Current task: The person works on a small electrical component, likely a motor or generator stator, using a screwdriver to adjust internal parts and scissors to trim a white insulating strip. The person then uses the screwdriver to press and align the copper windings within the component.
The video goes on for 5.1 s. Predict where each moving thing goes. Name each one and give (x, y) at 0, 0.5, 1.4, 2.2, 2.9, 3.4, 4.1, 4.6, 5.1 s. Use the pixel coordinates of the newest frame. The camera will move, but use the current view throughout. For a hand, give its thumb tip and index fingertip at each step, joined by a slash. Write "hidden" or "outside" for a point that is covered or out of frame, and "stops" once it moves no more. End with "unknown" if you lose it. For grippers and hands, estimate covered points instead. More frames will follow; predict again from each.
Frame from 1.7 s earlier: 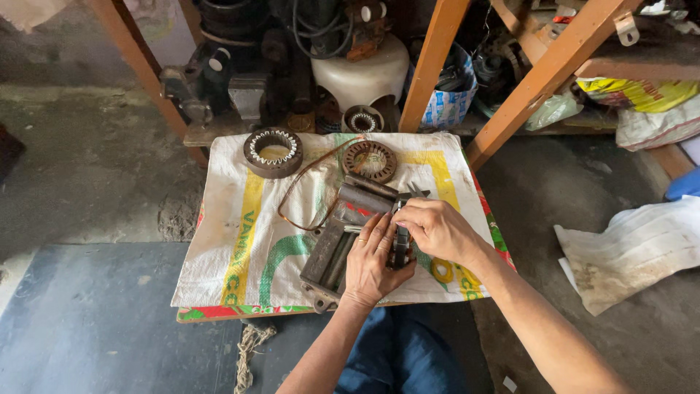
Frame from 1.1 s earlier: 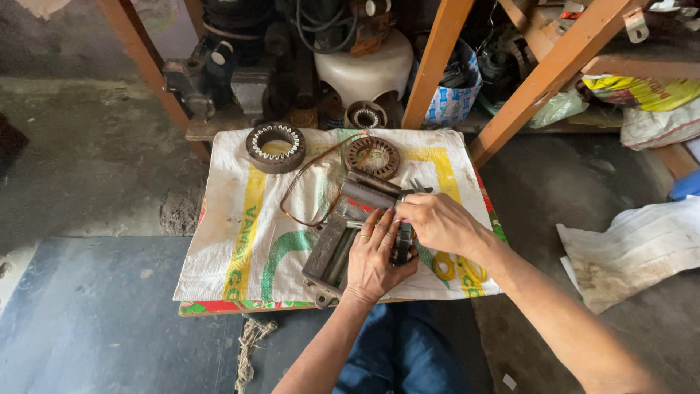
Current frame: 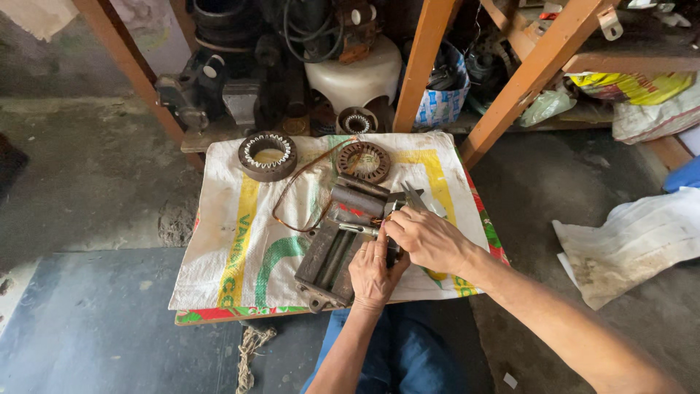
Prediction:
left hand: (408, 254)/(382, 221) (408, 256)/(384, 220) (408, 253)/(384, 219) (407, 252)/(379, 220) (383, 224)/(390, 227) (386, 225)/(389, 228) (385, 226)/(387, 233) (383, 228)/(386, 227) (389, 238)/(384, 217)
right hand: (402, 240)/(396, 232) (413, 232)/(408, 231) (414, 236)/(405, 230) (425, 231)/(422, 222) (402, 220)/(404, 207) (407, 220)/(405, 213) (405, 224)/(404, 214) stops

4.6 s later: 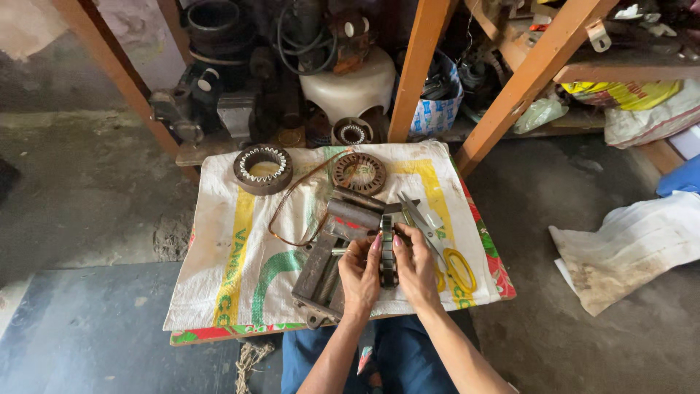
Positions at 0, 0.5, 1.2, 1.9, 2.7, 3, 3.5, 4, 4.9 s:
copper-wound stator on a shaft: (387, 250) (388, 239) (387, 242) (390, 253) (385, 246) (387, 234) (392, 217) (395, 227) (402, 247)
left hand: (378, 240)/(380, 239) (384, 251)/(378, 230) (384, 253)/(379, 233) (385, 259)/(376, 237) (373, 255)/(376, 239) (379, 247)/(379, 236) (383, 241)/(382, 230) (377, 246)/(379, 241) (358, 251)/(358, 240)
right hand: (397, 241)/(399, 228) (398, 241)/(396, 231) (394, 243)/(396, 234) (393, 247)/(395, 238) (394, 248)/(394, 243) (396, 245)/(395, 239) (399, 236)/(398, 231) (396, 244)/(395, 240) (433, 251)/(429, 247)

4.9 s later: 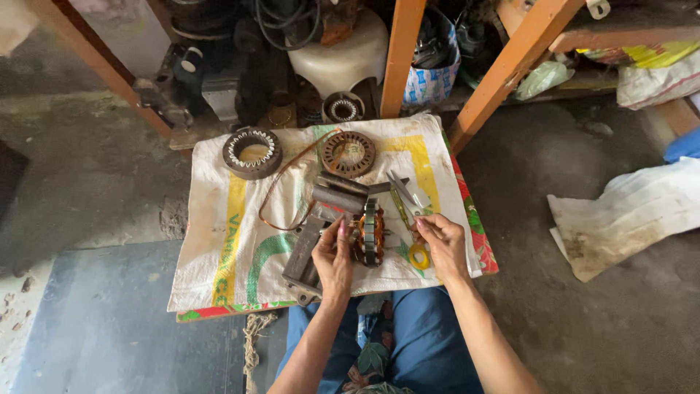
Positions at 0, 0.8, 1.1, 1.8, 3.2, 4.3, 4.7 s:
yellow-handled scissors: (421, 217) (421, 217) (421, 217) (418, 224) (410, 263) stops
small white insulating strip: hidden (395, 247) (396, 276) (370, 259) (376, 205) (392, 209) (391, 208)
left hand: (344, 228)/(344, 217) (389, 284)/(386, 275) (388, 273)/(389, 278) (371, 265)/(369, 258) (367, 216)/(360, 205) (382, 217)/(380, 208) (380, 215)/(379, 207)
right hand: (418, 224)/(414, 220) (401, 252)/(399, 244) (398, 272)/(396, 270) (416, 251)/(434, 231) (424, 303)/(415, 271) stops

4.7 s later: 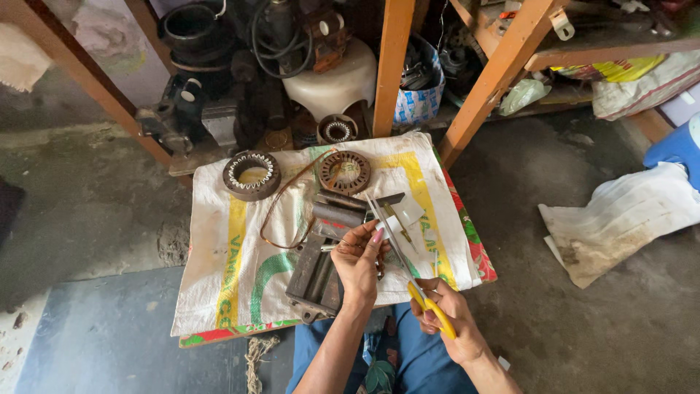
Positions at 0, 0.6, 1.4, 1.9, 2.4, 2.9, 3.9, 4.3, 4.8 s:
right hand: (430, 317)/(415, 284) (426, 320)/(415, 297) (420, 320)/(413, 302) (421, 318)/(418, 294) (410, 320)/(418, 294) (412, 315)/(419, 293) (407, 318)/(418, 294) (411, 314)/(416, 295) (411, 313)/(418, 299)

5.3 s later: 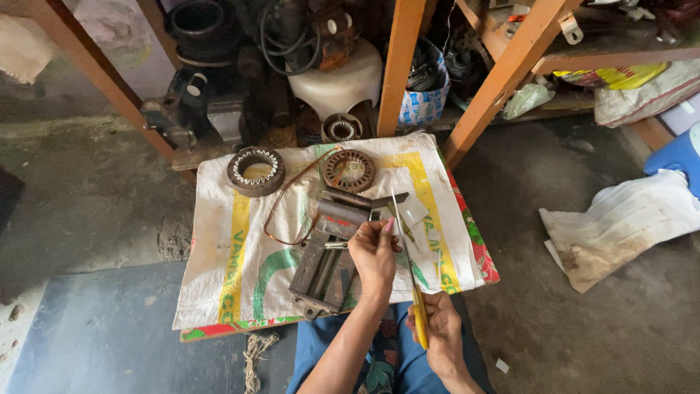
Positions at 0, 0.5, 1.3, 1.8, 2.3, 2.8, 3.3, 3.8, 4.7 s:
yellow-handled scissors: (412, 278) (422, 269) stops
right hand: (415, 318)/(419, 300) (427, 314)/(437, 290) (426, 321)/(440, 293) (426, 320)/(443, 296) (430, 313)/(440, 297) (429, 312)/(439, 296) (427, 313)/(438, 293) (424, 318)/(439, 296) (422, 313)/(441, 299)

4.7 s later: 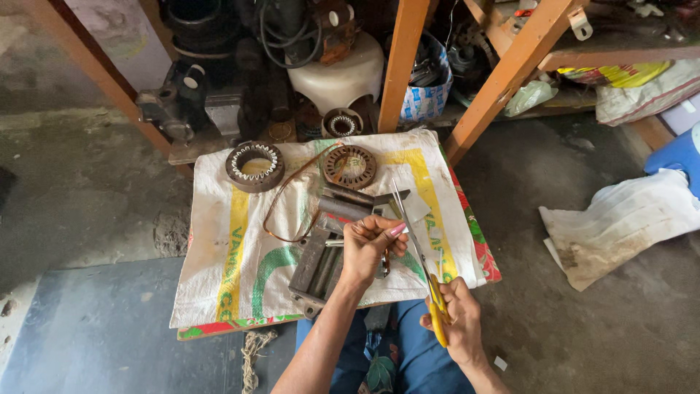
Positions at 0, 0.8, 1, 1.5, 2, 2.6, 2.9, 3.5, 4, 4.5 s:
yellow-handled scissors: (425, 269) (425, 268) (425, 268) (428, 269) (427, 269) (430, 232) stops
small white insulating strip: (406, 228) (407, 230) (408, 230) (410, 229) (408, 227) (360, 241) (372, 271) (392, 279) (394, 273) (391, 270)
left hand: (399, 228)/(402, 227) (399, 230)/(401, 230) (400, 229)/(402, 230) (402, 229)/(405, 228) (400, 226)/(404, 225) (353, 241)/(354, 239) (365, 274)/(363, 274) (384, 277)/(378, 272) (386, 272)/(379, 262) (384, 269)/(376, 256)
right hand: (422, 311)/(441, 297) (421, 320)/(441, 298) (417, 323)/(439, 298) (428, 313)/(441, 301) (426, 311)/(440, 301) (424, 257)/(447, 243) (416, 268)/(435, 249) (391, 288)/(393, 269) (395, 281)/(397, 265) (392, 275)/(394, 262)

